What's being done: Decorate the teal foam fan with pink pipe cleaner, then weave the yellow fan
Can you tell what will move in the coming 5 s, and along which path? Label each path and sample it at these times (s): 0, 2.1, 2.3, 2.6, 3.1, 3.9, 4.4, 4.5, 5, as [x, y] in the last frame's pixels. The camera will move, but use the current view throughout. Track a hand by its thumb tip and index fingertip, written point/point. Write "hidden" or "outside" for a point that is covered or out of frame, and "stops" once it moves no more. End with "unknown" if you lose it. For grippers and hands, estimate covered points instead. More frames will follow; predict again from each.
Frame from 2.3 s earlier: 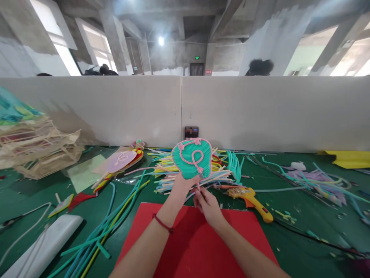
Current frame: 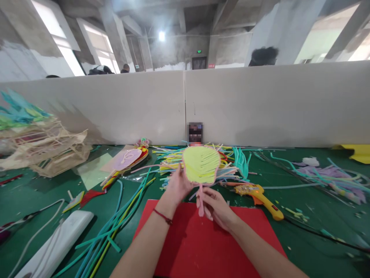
teal and yellow fan with pink handle: [201, 164] [230, 166] [208, 167] [188, 163] [198, 170] [183, 191] [191, 176] [188, 178] [194, 163]
right hand: [199, 194]/[197, 198] [217, 184]/[216, 177] [209, 191]/[206, 183] [203, 189]/[204, 183] [203, 186]/[200, 194] [200, 196]/[200, 205] [204, 186]/[202, 194] [205, 185]/[204, 200] [201, 188]/[196, 193]

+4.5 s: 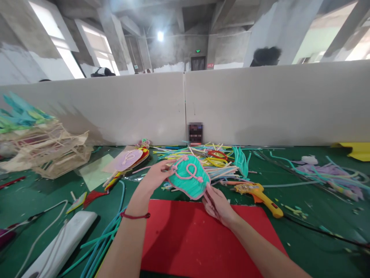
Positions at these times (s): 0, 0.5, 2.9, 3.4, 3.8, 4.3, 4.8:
teal and yellow fan with pink handle: [190, 177] [195, 162] [213, 177] [191, 215] [194, 176] [194, 160] [199, 163]
left hand: [179, 170]/[177, 161] [188, 160]/[188, 159] [159, 151]/[169, 153] [160, 149]/[170, 151] [160, 150]/[172, 153] [178, 159]/[179, 150] [191, 164]/[190, 156]
right hand: [206, 184]/[205, 198] [202, 187]/[197, 192] [231, 183]/[228, 195] [227, 191]/[226, 206] [227, 178]/[220, 187] [221, 173]/[215, 178] [217, 174]/[214, 182]

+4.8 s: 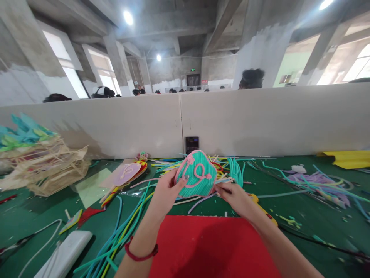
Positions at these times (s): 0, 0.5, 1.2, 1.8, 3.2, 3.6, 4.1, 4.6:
teal and yellow fan with pink handle: [196, 175] [191, 177] [211, 233] [208, 235] stops
yellow hot glue gun: [256, 202] [256, 202] [256, 202] [255, 206] [259, 190] [262, 192] stops
left hand: [188, 177]/[188, 169] [186, 172]/[183, 167] [198, 212]/[197, 200] [184, 208]/[188, 207] [185, 208]/[189, 207] [188, 207]/[192, 209] [184, 206]/[188, 202] [181, 206]/[186, 205]
right hand: [214, 186]/[211, 194] [225, 176]/[218, 186] [297, 164]/[284, 167] [265, 206]/[269, 212] [250, 192]/[249, 193] [224, 205]/[224, 208] stops

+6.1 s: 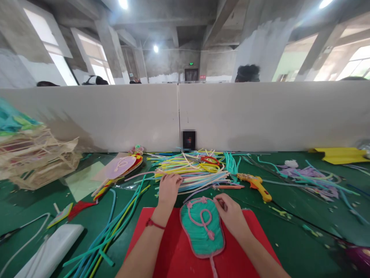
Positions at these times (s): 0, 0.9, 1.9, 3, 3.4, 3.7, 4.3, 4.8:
teal and yellow fan with pink handle: [202, 226] [202, 226] [202, 226] [205, 227] [205, 228] [206, 228] [188, 224] [197, 222]
cream pipe cleaner: hidden [193, 176] [262, 155] [259, 168] [258, 168] [258, 168] [222, 179] [237, 192]
left hand: [180, 180]/[182, 182] [175, 182]/[180, 181] [175, 186]/[180, 181] [201, 202]/[203, 194] [201, 197]/[201, 194] [208, 199]/[209, 200] [182, 167]/[181, 188] [180, 170]/[191, 173]
right hand: [216, 200]/[215, 203] [200, 180]/[196, 176] [228, 154]/[225, 158] [225, 154]/[221, 155] [224, 154]/[220, 155] [224, 154]/[221, 155] [207, 170]/[201, 175] [201, 194]/[209, 198]

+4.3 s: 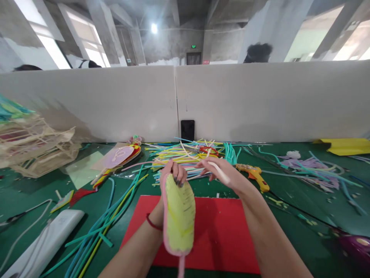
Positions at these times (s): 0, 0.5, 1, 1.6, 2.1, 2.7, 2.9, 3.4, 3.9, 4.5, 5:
teal and yellow fan with pink handle: [179, 214] [189, 211] [191, 226] stops
cream pipe cleaner: [217, 169] [231, 182] [217, 159] [216, 195] [199, 206] [203, 211] [195, 219] [188, 221] [187, 229] [191, 220] [195, 220]
left hand: [175, 157]/[175, 178] [173, 160]/[185, 163] [183, 204]/[188, 193] [187, 216]/[192, 207] [177, 200]/[182, 211] [191, 225]/[197, 228] [191, 226]/[195, 230] [189, 218]/[189, 219] [188, 215]/[189, 220] [181, 205]/[184, 209] [191, 225]/[197, 213]
right hand: [201, 161]/[196, 166] [194, 184]/[203, 188] [204, 172]/[198, 161] [207, 195]/[211, 199] [211, 194]/[209, 193] [201, 211]/[206, 187] [197, 214]/[196, 192] [194, 217]/[182, 210] [193, 217]/[184, 213] [197, 208]/[197, 211] [199, 205]/[197, 208]

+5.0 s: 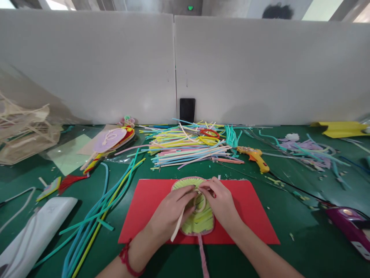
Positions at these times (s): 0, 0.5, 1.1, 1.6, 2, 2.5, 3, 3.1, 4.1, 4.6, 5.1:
hot pink pipe cleaner: hidden hidden hidden hidden hidden hidden hidden hidden [150, 118] [171, 158] [205, 183]
left hand: [193, 206]/[199, 195] [195, 211]/[202, 204] [198, 210]/[201, 205] [198, 210]/[201, 205] [198, 211]/[201, 205] [197, 211]/[201, 205] [198, 210]/[201, 206] [198, 210]/[201, 206] [197, 211]/[201, 206] [196, 209]/[201, 205] [194, 208]/[200, 203]
right hand: [201, 187]/[198, 190] [206, 183]/[205, 185] [203, 179]/[200, 179] [182, 144]/[178, 144] [170, 144]/[171, 137] [181, 121]/[179, 122] [172, 139]/[171, 139] [172, 141]/[170, 141] [145, 102]/[148, 104] [201, 141]/[205, 142] [219, 171]/[222, 173]

